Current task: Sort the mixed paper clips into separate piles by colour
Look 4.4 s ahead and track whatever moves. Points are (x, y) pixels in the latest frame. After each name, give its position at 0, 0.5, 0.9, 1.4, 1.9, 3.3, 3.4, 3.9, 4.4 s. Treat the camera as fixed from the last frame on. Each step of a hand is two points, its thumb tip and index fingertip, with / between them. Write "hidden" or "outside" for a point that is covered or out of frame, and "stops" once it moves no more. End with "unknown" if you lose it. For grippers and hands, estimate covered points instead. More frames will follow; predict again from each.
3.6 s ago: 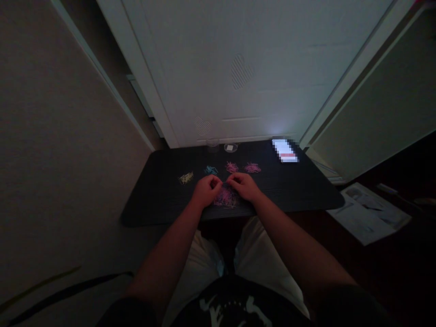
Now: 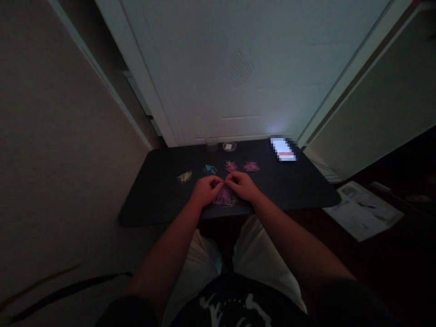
left hand: (223, 184)/(223, 184) (222, 182)/(221, 184) (222, 183)/(221, 183) (222, 183)/(221, 181) (207, 174)/(210, 167) (222, 185)/(224, 182) (221, 185)/(223, 182) stops

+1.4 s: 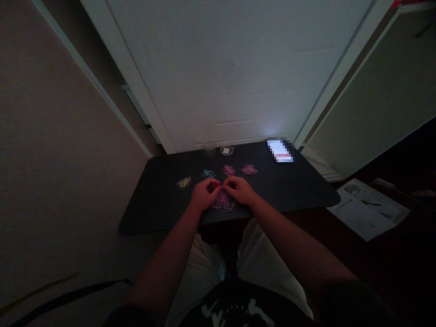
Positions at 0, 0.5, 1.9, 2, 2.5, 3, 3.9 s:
left hand: (220, 188)/(220, 186) (206, 179)/(208, 172) (220, 190)/(222, 187) stops

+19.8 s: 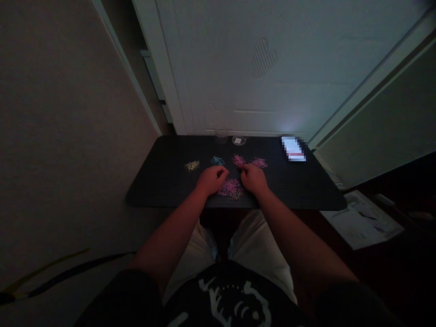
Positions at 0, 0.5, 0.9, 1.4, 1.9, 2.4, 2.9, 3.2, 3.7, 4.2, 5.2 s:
small tangle of coloured paper clips: hidden hidden (237, 180) (237, 177) (236, 176) (232, 173) (232, 173) (233, 171) (235, 172) (235, 173) (232, 173)
left hand: (228, 173)/(228, 175) (224, 174)/(231, 175) (233, 182)/(234, 179) (231, 178)/(232, 175) (230, 178)/(232, 172) (230, 176)/(231, 172) (230, 176)/(231, 169) (229, 176)/(231, 169) (232, 178)/(235, 172) (231, 177)/(234, 175) (229, 175)/(230, 174)
right hand: (243, 171)/(237, 169) (241, 177)/(236, 176) (238, 180)/(237, 181) (241, 177)/(241, 179) (240, 177)/(241, 180) (231, 175)/(233, 177) (234, 174)/(236, 177) (234, 173)/(236, 176) (235, 174)/(237, 177) (235, 174)/(237, 177) (233, 176)/(234, 176)

